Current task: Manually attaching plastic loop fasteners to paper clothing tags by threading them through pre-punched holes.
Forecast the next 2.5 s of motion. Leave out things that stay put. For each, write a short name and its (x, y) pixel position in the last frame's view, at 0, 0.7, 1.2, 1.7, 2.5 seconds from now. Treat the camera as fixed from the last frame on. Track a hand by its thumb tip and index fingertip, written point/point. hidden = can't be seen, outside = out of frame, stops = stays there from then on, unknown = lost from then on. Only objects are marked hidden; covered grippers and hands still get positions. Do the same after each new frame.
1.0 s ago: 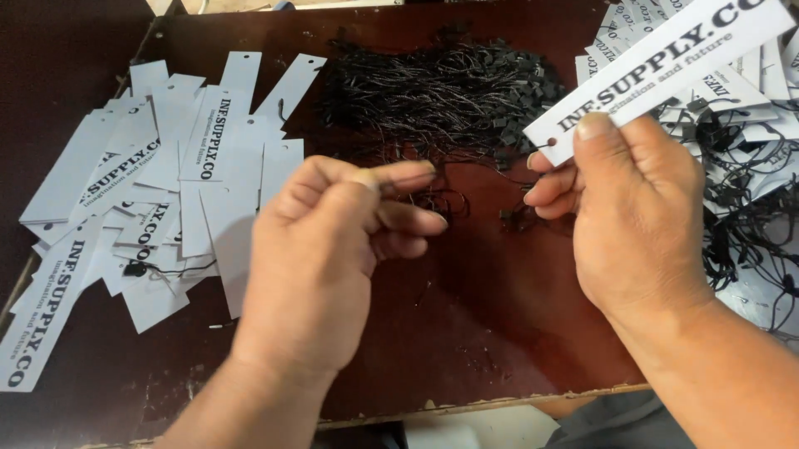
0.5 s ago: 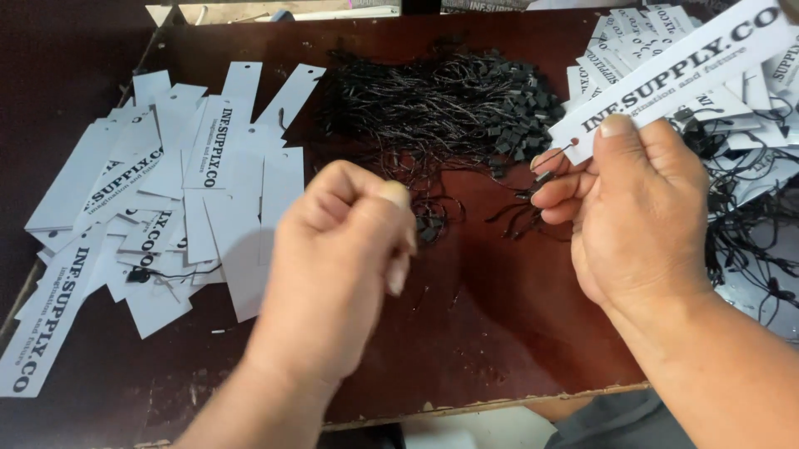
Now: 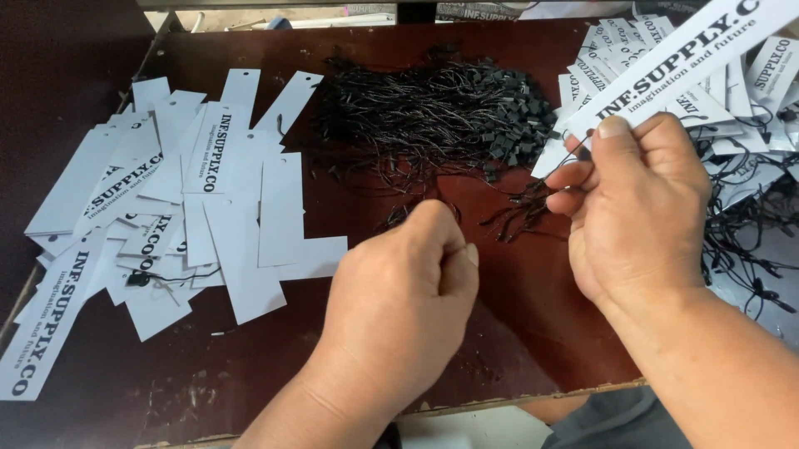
white printed paper clothing tag: (668, 65) (610, 107) (678, 96) (688, 81) (584, 110)
black loop fastener: (572, 155) (564, 159) (633, 156) (623, 161) hidden
left hand: (459, 250)/(437, 269) (457, 248)/(437, 270) (453, 246)/(435, 266) (450, 250)/(436, 268) (444, 240)/(433, 258)
right hand: (606, 124)/(599, 136) (577, 166)/(586, 128) (665, 149)/(661, 128) (640, 179)/(648, 137) (558, 179)/(543, 148)

